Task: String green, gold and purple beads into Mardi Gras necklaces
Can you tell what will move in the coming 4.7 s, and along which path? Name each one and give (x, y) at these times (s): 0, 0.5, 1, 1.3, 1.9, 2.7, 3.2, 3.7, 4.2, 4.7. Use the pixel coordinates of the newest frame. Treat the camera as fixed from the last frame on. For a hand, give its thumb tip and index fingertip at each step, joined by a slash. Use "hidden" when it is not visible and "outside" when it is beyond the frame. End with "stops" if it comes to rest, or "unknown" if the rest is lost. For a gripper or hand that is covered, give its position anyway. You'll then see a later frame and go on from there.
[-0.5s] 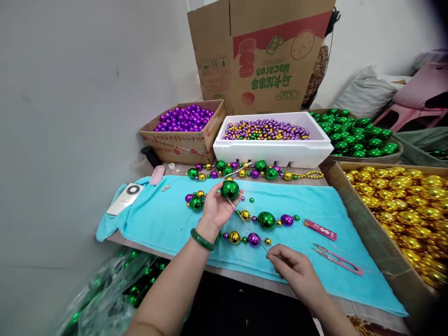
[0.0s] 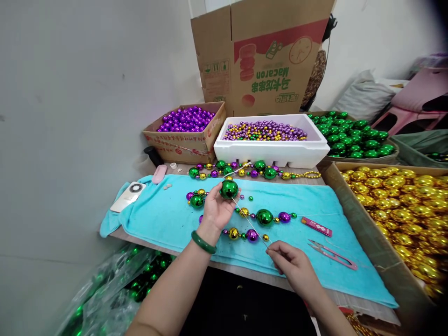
large green bead: (230, 189) (266, 215) (301, 220) (294, 219) (276, 226) (279, 223) (283, 219) (275, 224) (273, 228) (277, 225)
small light purple bead: (242, 197) (242, 197) (242, 197) (244, 194) (250, 184) (267, 203) (275, 204) (264, 209) (261, 214) hidden
medium gold bead: (229, 179) (229, 179) (229, 179) (229, 179) (229, 179) (229, 179) (234, 179) (241, 178) (241, 183) (267, 200)
long threaded beading needle: (249, 222) (259, 205) (297, 200) (288, 199) (263, 206) (269, 204) (276, 204) (262, 204) (259, 209) (270, 211)
left hand: (223, 184)/(228, 184) (269, 221)/(258, 199) (240, 194)/(242, 193) (245, 198)/(246, 196) (249, 181)/(253, 181) (256, 191)/(255, 184) (231, 184)/(236, 181) (237, 176)/(244, 180) (237, 179)/(246, 182) (263, 198)/(266, 202)
right hand: (268, 250)/(270, 259) (272, 238)/(273, 245) (303, 232)/(307, 240) (298, 230)/(301, 239) (284, 236)/(287, 244) (284, 233)/(286, 240) (289, 228)/(290, 236) (283, 233)/(285, 240) (282, 239)/(284, 246) (284, 234)/(287, 243)

